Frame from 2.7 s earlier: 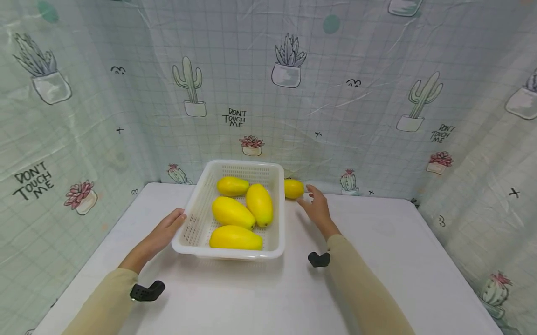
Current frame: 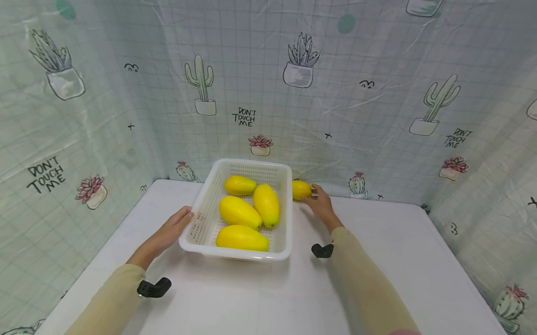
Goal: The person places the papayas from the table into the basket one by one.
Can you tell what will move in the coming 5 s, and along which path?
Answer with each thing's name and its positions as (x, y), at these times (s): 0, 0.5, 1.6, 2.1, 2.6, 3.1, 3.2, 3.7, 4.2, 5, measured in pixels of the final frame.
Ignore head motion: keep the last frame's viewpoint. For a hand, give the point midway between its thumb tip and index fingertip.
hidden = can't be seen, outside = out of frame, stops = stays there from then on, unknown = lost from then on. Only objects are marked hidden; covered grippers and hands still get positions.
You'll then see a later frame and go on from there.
yellow papaya: (300, 190) (299, 191) (299, 192) (300, 192) (301, 192) (301, 191) (301, 192) (303, 190) (307, 185) (305, 179)

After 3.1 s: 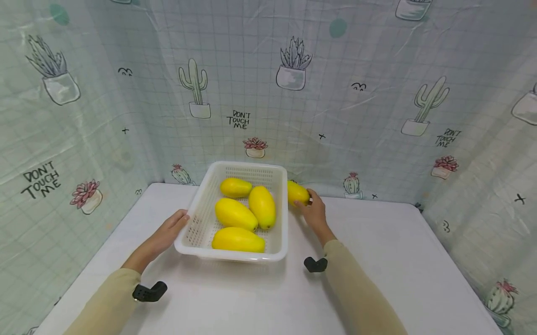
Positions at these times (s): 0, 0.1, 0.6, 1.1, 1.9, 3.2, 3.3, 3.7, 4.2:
yellow papaya: (296, 193) (296, 193) (298, 191) (301, 187) (299, 180) (280, 175) (275, 178) (268, 182) (268, 182)
right hand: (300, 195) (301, 195) (302, 194) (306, 190) (304, 183) (289, 177) (287, 177) (287, 179) (294, 182)

